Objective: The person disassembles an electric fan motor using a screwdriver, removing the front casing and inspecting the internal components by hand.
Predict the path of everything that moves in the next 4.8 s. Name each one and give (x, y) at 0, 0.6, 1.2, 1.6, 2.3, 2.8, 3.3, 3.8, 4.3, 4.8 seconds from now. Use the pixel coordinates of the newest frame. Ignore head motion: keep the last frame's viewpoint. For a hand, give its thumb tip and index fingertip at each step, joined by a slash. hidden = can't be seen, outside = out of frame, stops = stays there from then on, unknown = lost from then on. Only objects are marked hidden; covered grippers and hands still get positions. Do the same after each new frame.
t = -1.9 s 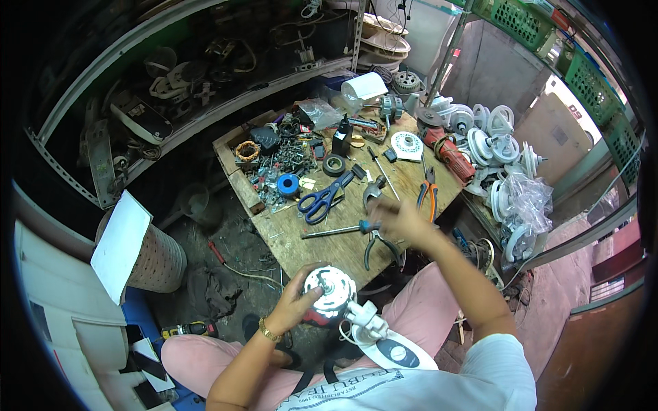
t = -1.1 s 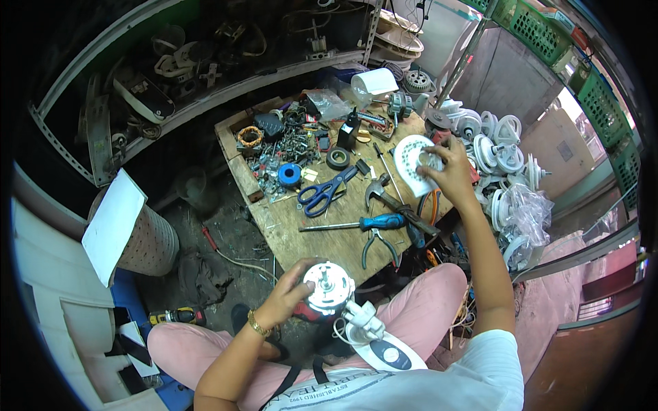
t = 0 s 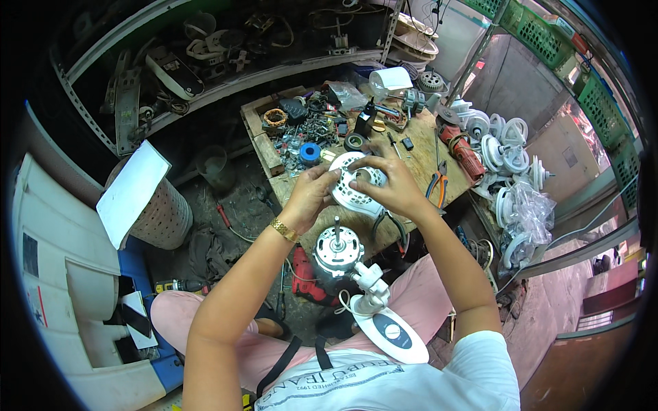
white perforated motor cover: (355, 185) (333, 193) (328, 166) (334, 169) (320, 179) (287, 179) (347, 223) (275, 204) (272, 211) (344, 222)
left hand: (336, 170)/(343, 167) (318, 178)/(323, 178) (300, 151)/(310, 153) (307, 159)/(316, 156) (286, 178)/(295, 170) (249, 181)/(262, 175) (313, 204)/(325, 203) (237, 197)/(252, 194) (234, 202)/(252, 198) (314, 204)/(326, 202)
right hand: (354, 186)/(356, 168) (331, 171)/(335, 164) (349, 156)/(347, 144) (370, 179)/(370, 170) (396, 151)/(397, 152) (394, 162)/(386, 160) (402, 190)/(397, 186) (411, 190)/(406, 187) (330, 219)/(327, 210) (367, 205)/(363, 200)

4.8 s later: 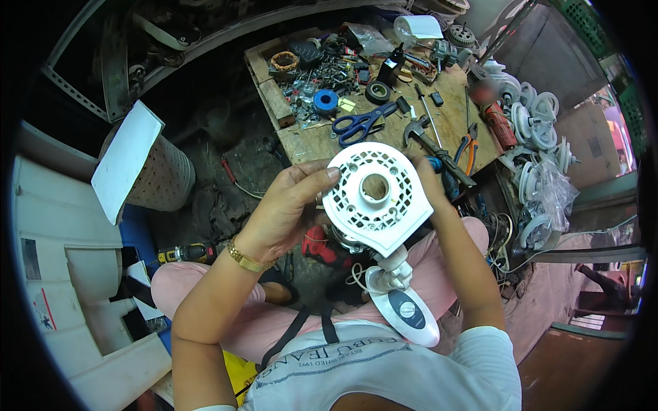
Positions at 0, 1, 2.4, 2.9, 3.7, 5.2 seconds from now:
white perforated motor cover: (375, 195) (368, 219) (358, 221) (358, 218) (358, 218) (369, 221)
long screwdriver with black and blue handle: (438, 140) (438, 140) (438, 140) (438, 140) (446, 144) (479, 131)
claw hammer: (434, 150) (434, 150) (434, 150) (448, 156) (425, 153) (425, 153)
left hand: (340, 170)/(353, 166) (342, 199)/(348, 200) (334, 209)/(338, 200) (313, 188)/(319, 180) (346, 137)/(346, 115) (340, 230)/(330, 214)
right hand: (396, 166)/(391, 159) (384, 202)/(387, 203) (434, 122)/(434, 118) (464, 177)/(470, 171) (455, 179)/(460, 166) (586, 52)/(529, 6)

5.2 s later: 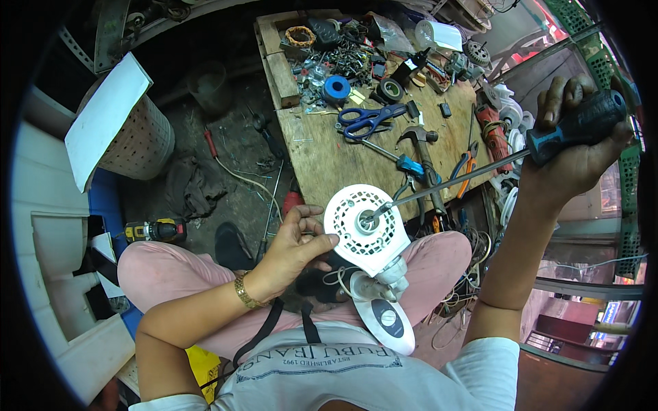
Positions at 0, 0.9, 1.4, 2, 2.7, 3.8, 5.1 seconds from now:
white perforated motor cover: (365, 226) (381, 191) (372, 190) (366, 188) (342, 192) (350, 209) (350, 211)
fan motor with white stand: (389, 279) (399, 251) (393, 246) (390, 249) (364, 264) stops
long screwdriver with black and blue handle: (504, 161) (477, 159) (527, 188) (422, 242) (381, 315) (388, 214) (504, 230)
left hand: (336, 235)/(322, 213) (377, 232)/(343, 169) (376, 232)/(344, 174) (366, 223)/(344, 173) (346, 236)/(362, 169) (339, 190)/(335, 193) (335, 193)/(332, 188)
right hand: (626, 133)/(590, 70) (616, 142)/(568, 52) (549, 138)/(535, 127) (374, 185)/(382, 187) (351, 205)/(377, 191) (359, 223)/(383, 203) (600, 212)/(578, 194)

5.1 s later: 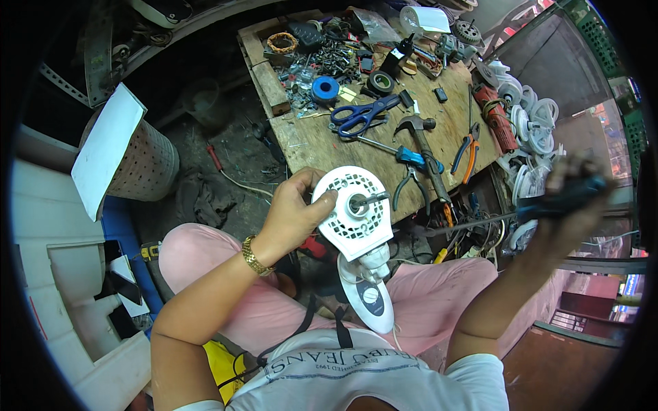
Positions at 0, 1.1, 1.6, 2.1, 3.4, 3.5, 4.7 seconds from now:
long screwdriver with black and blue handle: (509, 216) hidden (501, 164) (506, 166) (496, 155) (497, 155) (505, 126)

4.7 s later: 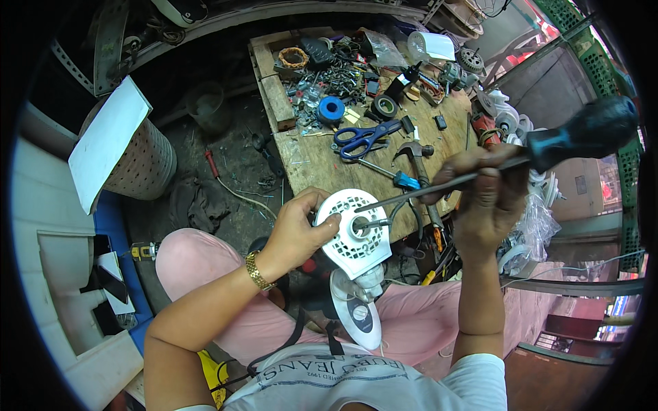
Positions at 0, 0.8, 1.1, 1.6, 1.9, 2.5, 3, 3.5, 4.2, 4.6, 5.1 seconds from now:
long screwdriver with black and blue handle: (504, 165) (473, 149) (447, 154) (471, 152) (480, 172) (486, 169) (484, 170) (505, 167) (488, 161) (492, 170) (473, 151)
left hand: (337, 220)/(329, 218) (336, 218)/(330, 209) (332, 215)/(328, 209) (351, 191)/(353, 187) (345, 193)/(348, 186) (340, 218)/(348, 199) stops
right hand: (497, 171)/(492, 156) (429, 169)/(421, 147) (418, 169)/(409, 151) (472, 165)/(485, 102) unknown

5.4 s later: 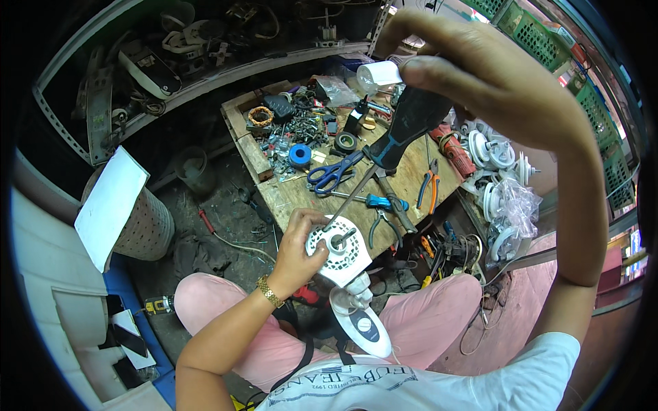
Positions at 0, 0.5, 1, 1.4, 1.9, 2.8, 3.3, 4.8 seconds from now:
white perforated motor cover: (340, 249) (338, 250) (338, 247) (338, 247) (338, 247) (364, 237) (324, 291) (322, 267)
fan motor with white stand: (356, 290) (356, 292) (357, 294) (357, 294) (357, 294) (370, 278) (343, 313) (345, 303)
long screwdriver with black and blue handle: (375, 166) (363, 156) (441, 166) (431, 162) (419, 156) (435, 229) (406, 276) (424, 183)
claw hammer: (392, 197) (392, 197) (392, 197) (377, 191) stops
left hand: (321, 243)/(323, 224) (317, 238)/(321, 217) (352, 185)/(357, 181) (354, 182)/(353, 183) (359, 166)/(360, 167) (351, 207)/(334, 214) (321, 246)/(318, 230) (314, 263)/(309, 257)
right hand: (402, 90)/(395, 55) (431, 25)/(397, 6) (395, 132)/(392, 128) (376, 125)/(377, 128) (386, 130)/(390, 127) (389, 197)/(392, 200) (336, 244)/(336, 236) (538, 86)/(512, 99)

